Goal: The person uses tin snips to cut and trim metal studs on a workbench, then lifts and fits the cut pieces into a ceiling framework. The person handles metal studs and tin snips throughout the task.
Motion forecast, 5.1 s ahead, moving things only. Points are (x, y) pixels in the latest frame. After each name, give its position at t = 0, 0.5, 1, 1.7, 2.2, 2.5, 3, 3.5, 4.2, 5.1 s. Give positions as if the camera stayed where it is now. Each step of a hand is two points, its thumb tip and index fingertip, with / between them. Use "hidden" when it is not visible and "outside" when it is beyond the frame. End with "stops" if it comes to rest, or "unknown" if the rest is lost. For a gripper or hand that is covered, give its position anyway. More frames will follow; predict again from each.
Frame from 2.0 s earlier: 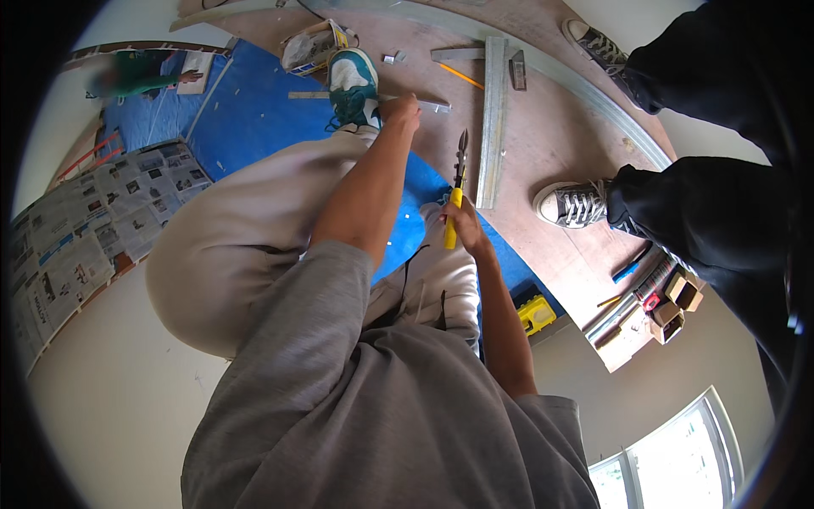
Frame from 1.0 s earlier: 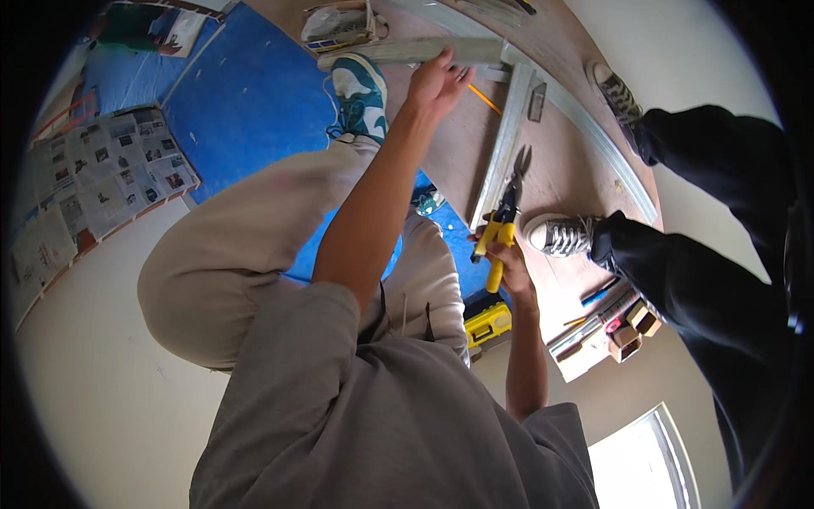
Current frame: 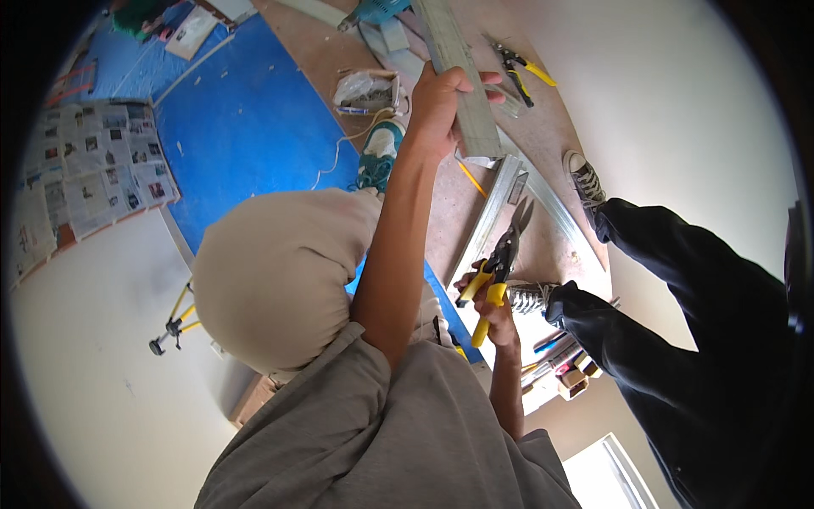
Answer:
short galvanized metal stud: (450, 51) (567, 77) (578, 87) (570, 96) (575, 103) (583, 109) (591, 119) (581, 114) (567, 112) (535, 133)
yellow-handled tin snips: (500, 267) (505, 294) (516, 272) (509, 286) (508, 293) (506, 297) (505, 303) (517, 301) (509, 302) (504, 320)
left hand: (469, 81)/(469, 61) (576, 94)/(578, 96) (584, 98)/(600, 105) (571, 108)/(582, 128) (579, 121)/(589, 142) (581, 127)/(593, 151) (585, 137)/(597, 163) (582, 125)/(594, 151) (581, 121)/(587, 140) (550, 119)/(572, 120)
right hand: (476, 304)/(473, 266) (492, 343)/(487, 295) (499, 333)/(490, 283) (501, 349)/(488, 304) (492, 350)/(491, 312) (496, 356)/(486, 315) (487, 356)/(492, 340) (504, 357)/(506, 339) (490, 355)/(493, 340) (504, 384)/(498, 362)

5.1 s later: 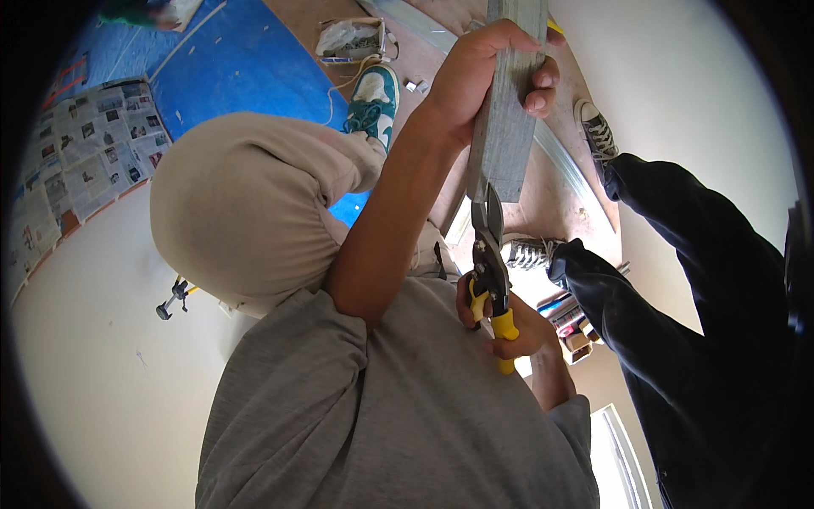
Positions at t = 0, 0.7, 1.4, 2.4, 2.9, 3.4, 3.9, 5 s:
short galvanized metal stud: (515, 64) (516, 63) (544, 60) (530, 61) (538, 70) (535, 64) (552, 72) (571, 83)
left hand: (529, 46)/(562, 52) (525, 40)/(560, 48) (567, 72)/(574, 83) (555, 50)/(559, 69) (547, 66)/(565, 79) (568, 56)/(567, 76) (577, 86)/(574, 95) (611, 85)/(576, 119)
right hand: (486, 347)/(481, 322) (488, 350)/(464, 308) (486, 341)/(476, 307) (484, 332)/(491, 322) (495, 352)/(482, 327) (489, 346)/(492, 324) (491, 334)/(492, 318) (491, 356)/(495, 341)

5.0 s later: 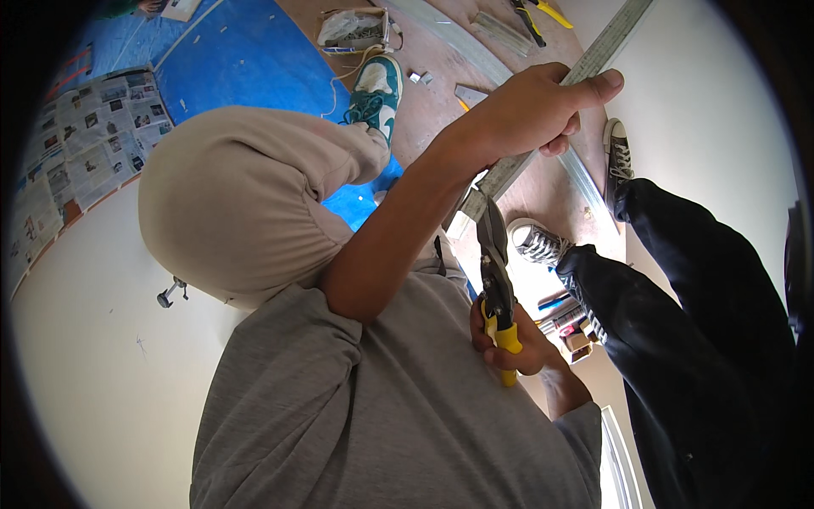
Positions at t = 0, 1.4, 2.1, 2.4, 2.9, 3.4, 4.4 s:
short galvanized metal stud: (579, 79) (550, 15) outside (642, 39) (638, 5) outside outside
yellow-handled tin snips: (496, 286) (473, 272) (472, 216) (459, 209) (461, 213) (462, 214) (469, 210)
left hand: (621, 83)/(582, 117) (583, 61)/(547, 52) (654, 36)/(620, 38) (651, 75)/(622, 62) (656, 47)/(619, 36) (662, 32)/(598, 1) (638, 34)/(596, 26)
right hand: (486, 358)/(491, 342) (467, 338)/(465, 300) (456, 298)/(458, 271) (449, 291)/(443, 255) (452, 301)/(444, 258) (441, 302)/(440, 247) (459, 290)/(452, 251)

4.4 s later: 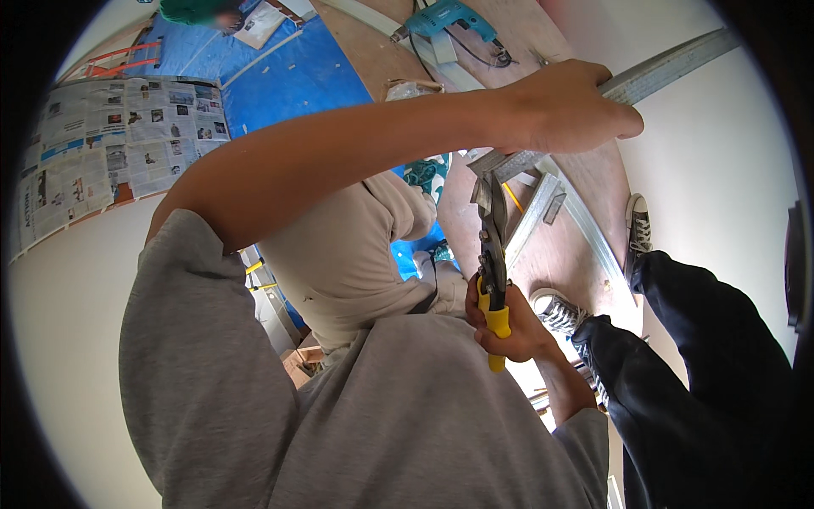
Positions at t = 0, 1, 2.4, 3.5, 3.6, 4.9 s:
short galvanized metal stud: (621, 89) (637, 150) (650, 172) (635, 115) (634, 116) (649, 110)
yellow-handled tin snips: (492, 274) (490, 272) (500, 267) (507, 266) (507, 266) (503, 249)
left hand: (628, 129)/(602, 121) (634, 180)/(620, 159) (646, 206)/(636, 173) (656, 134)/(687, 119) (654, 129)/(687, 119) (653, 159)/(653, 155)
right hand: (476, 338)/(475, 305) (477, 342)/(477, 313) (486, 327)/(488, 297) (484, 344)/(485, 268) (485, 350)/(483, 269) (482, 297)/(496, 260)

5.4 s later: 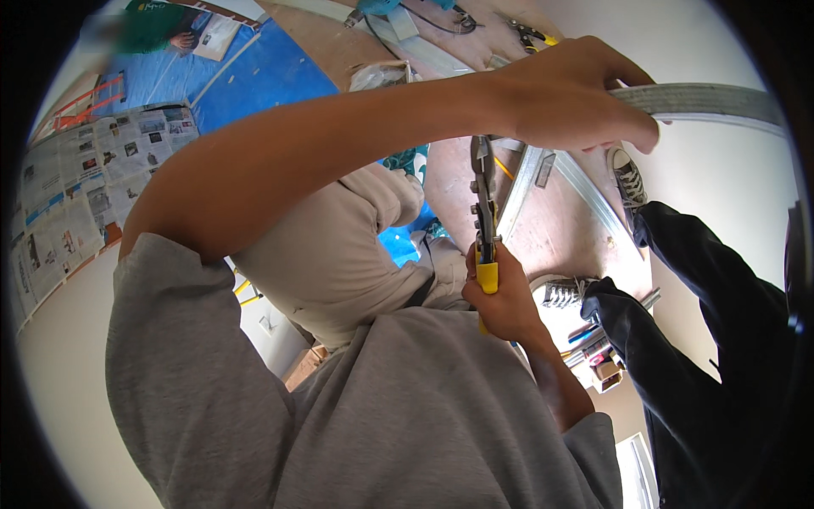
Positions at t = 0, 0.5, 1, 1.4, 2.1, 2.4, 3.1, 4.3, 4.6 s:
short galvanized metal stud: (639, 101) (639, 86) (627, 73) (647, 69) (635, 33) (643, 31) (651, 41) (523, 5) outside
yellow-handled tin snips: (486, 235) (478, 232) (484, 221) (485, 233) (498, 212) (499, 223) (499, 229) (466, 181) (463, 179)
left hand: (643, 144)/(632, 131) (643, 128)/(629, 126) (624, 110)/(614, 116) (638, 106)/(649, 114) (650, 76)/(643, 83) (665, 73)/(645, 83) (669, 93)/(647, 98) outside outside
right hand: (469, 282)/(473, 263) (463, 285)/(469, 268) (467, 282)/(465, 261) (474, 309)/(463, 263) (486, 266)/(527, 233) (483, 291)/(495, 248) (486, 298)/(491, 269) (450, 203)/(484, 196) (449, 180)/(482, 168)

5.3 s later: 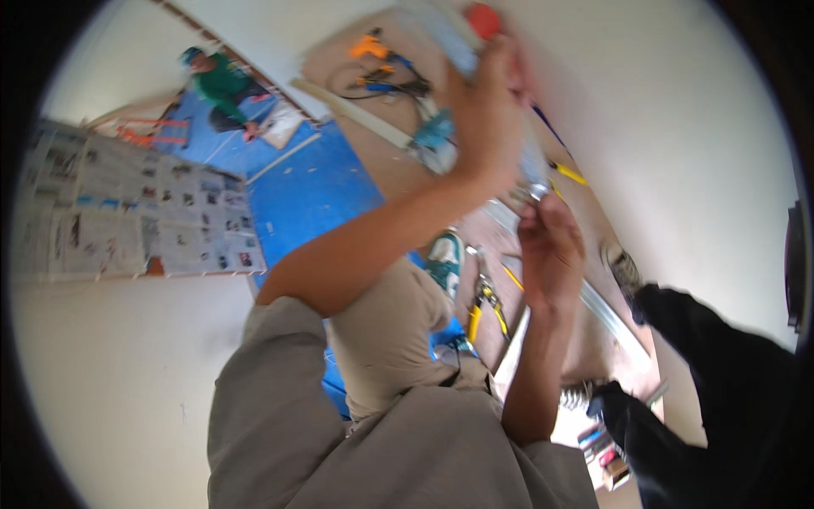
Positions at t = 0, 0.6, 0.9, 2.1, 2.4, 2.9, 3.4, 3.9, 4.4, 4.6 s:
short galvanized metal stud: (483, 83) (578, 19) (440, 27) (438, 44) (494, 39) (475, 70) (476, 84) (477, 107) (551, 133) (549, 149)
yellow-handled tin snips: (485, 293) (485, 293) (485, 293) (485, 293) (485, 293) (485, 293) (485, 293) (485, 290) (485, 316) (500, 322)
left hand: (501, 41)/(505, 58) (573, 70)/(519, 42) (493, 31)/(488, 44) (455, 32)/(468, 50) (525, 42)/(497, 39) (458, 17)/(489, 35) (454, 18)/(503, 33) (510, 68)/(504, 73) (589, 138)/(571, 103) (586, 154)/(573, 120)
right hand: (553, 207)/(546, 194) (552, 177)/(564, 171) (569, 177)/(566, 169) (522, 157)/(517, 152) (504, 149)/(530, 149) (502, 259)/(503, 254) (485, 264)/(499, 257) (460, 323)/(501, 308) (474, 330)/(469, 326) (484, 347)/(489, 335)

